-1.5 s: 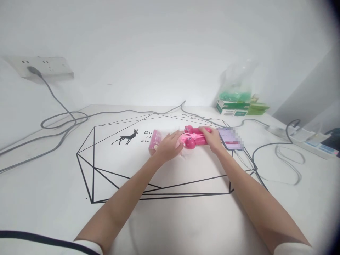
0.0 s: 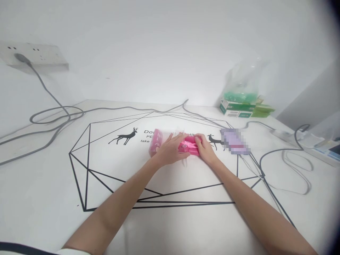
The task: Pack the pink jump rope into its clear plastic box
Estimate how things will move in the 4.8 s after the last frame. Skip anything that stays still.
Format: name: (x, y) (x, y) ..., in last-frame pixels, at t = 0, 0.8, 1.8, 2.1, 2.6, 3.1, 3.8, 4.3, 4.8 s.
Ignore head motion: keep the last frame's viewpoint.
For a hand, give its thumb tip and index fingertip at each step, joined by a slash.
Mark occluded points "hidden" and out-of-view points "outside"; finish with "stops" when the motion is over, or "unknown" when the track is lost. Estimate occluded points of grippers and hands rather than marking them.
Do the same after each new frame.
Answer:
pink jump rope: (189, 145) (184, 145) (185, 146) (185, 146) (184, 146) (181, 146) (179, 146) (178, 144) (174, 144)
left hand: (188, 153)/(190, 137) (188, 150)/(184, 128) (183, 157)/(185, 142) (182, 156)/(185, 142) (179, 156)/(185, 144) (180, 156)/(185, 141) stops
right hand: (197, 137)/(194, 137) (190, 149)/(185, 140) (187, 155)/(184, 141) (189, 155)/(187, 140) (190, 154)/(186, 140) (186, 154)/(183, 139) (184, 154)/(183, 136) (185, 155)/(184, 137) (181, 151)/(181, 136)

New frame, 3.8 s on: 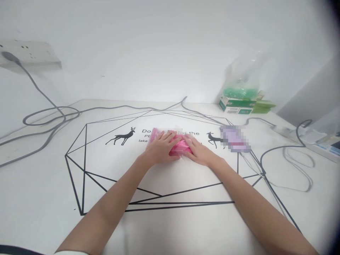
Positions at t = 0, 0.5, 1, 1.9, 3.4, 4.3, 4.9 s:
pink jump rope: (178, 145) (177, 144) (173, 143) (171, 143) (168, 143) stops
left hand: (180, 157)/(182, 138) (180, 157)/(182, 138) (180, 157)/(182, 139) (180, 156)/(182, 139) (185, 150)/(184, 137) stops
right hand: (183, 154)/(182, 135) (185, 154)/(183, 136) (180, 151)/(180, 135) (180, 152)/(177, 145) (192, 147)/(187, 141) (189, 142)/(182, 129) (187, 137)/(184, 132)

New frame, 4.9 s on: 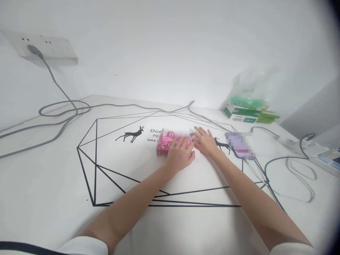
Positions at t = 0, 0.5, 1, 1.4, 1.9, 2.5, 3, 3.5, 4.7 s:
pink jump rope: (174, 144) (174, 144) (174, 144) (174, 144) (176, 144) (175, 144) (174, 143) (177, 147) (185, 147)
clear plastic box: (174, 143) (175, 144) (176, 145) (176, 144) (176, 144) (174, 144) (174, 144) (178, 149) (185, 149)
left hand: (192, 150)/(193, 143) (194, 150)/(197, 137) (196, 152)/(196, 148) (195, 152)/(193, 142) (192, 156)/(190, 140) (179, 156)/(178, 140) (171, 143)/(175, 136) (176, 151)/(178, 142) (180, 159)/(178, 146)
right hand: (194, 140)/(191, 135) (194, 148)/(188, 139) (202, 142)/(199, 137) (194, 151)/(189, 142) (195, 145)/(192, 135) (180, 153)/(177, 142) (189, 151)/(181, 145) (187, 156)/(182, 144) (199, 162)/(196, 148)

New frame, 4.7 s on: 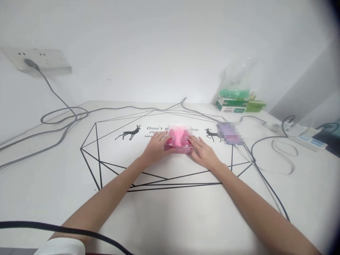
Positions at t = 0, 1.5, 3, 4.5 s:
left hand: (175, 149)/(172, 138) (160, 144)/(161, 139) (167, 146)/(174, 142) unknown
right hand: (191, 149)/(188, 137) (198, 146)/(197, 140) (193, 152)/(187, 144) (191, 139)/(186, 137)

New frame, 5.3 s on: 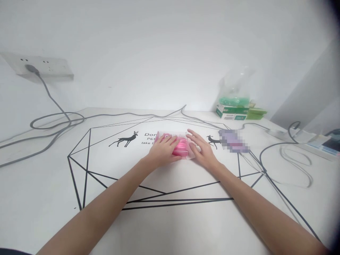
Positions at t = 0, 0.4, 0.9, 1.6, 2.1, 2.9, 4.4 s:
left hand: (183, 157)/(181, 140) (186, 154)/(185, 134) (184, 155)/(185, 143) (185, 158)/(187, 145) stops
right hand: (192, 145)/(185, 136) (189, 145)/(185, 136) (191, 152)/(184, 137) (193, 152)/(185, 142) (190, 145)/(186, 133) (190, 146)/(185, 142) (184, 154)/(177, 146)

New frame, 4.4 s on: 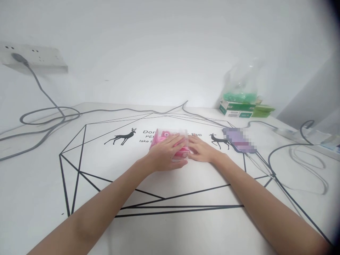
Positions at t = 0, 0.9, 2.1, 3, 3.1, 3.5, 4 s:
left hand: (186, 162)/(189, 142) (187, 162)/(191, 140) (201, 180)/(198, 165) (206, 182)/(205, 166) (206, 182)/(205, 167) (208, 185)/(204, 166) (208, 186)/(204, 166)
right hand: (185, 155)/(177, 145) (185, 155)/(180, 145) (187, 153)/(181, 138) (184, 153)/(178, 143) (184, 152)/(177, 143) (182, 154)/(178, 147) (185, 153)/(184, 150)

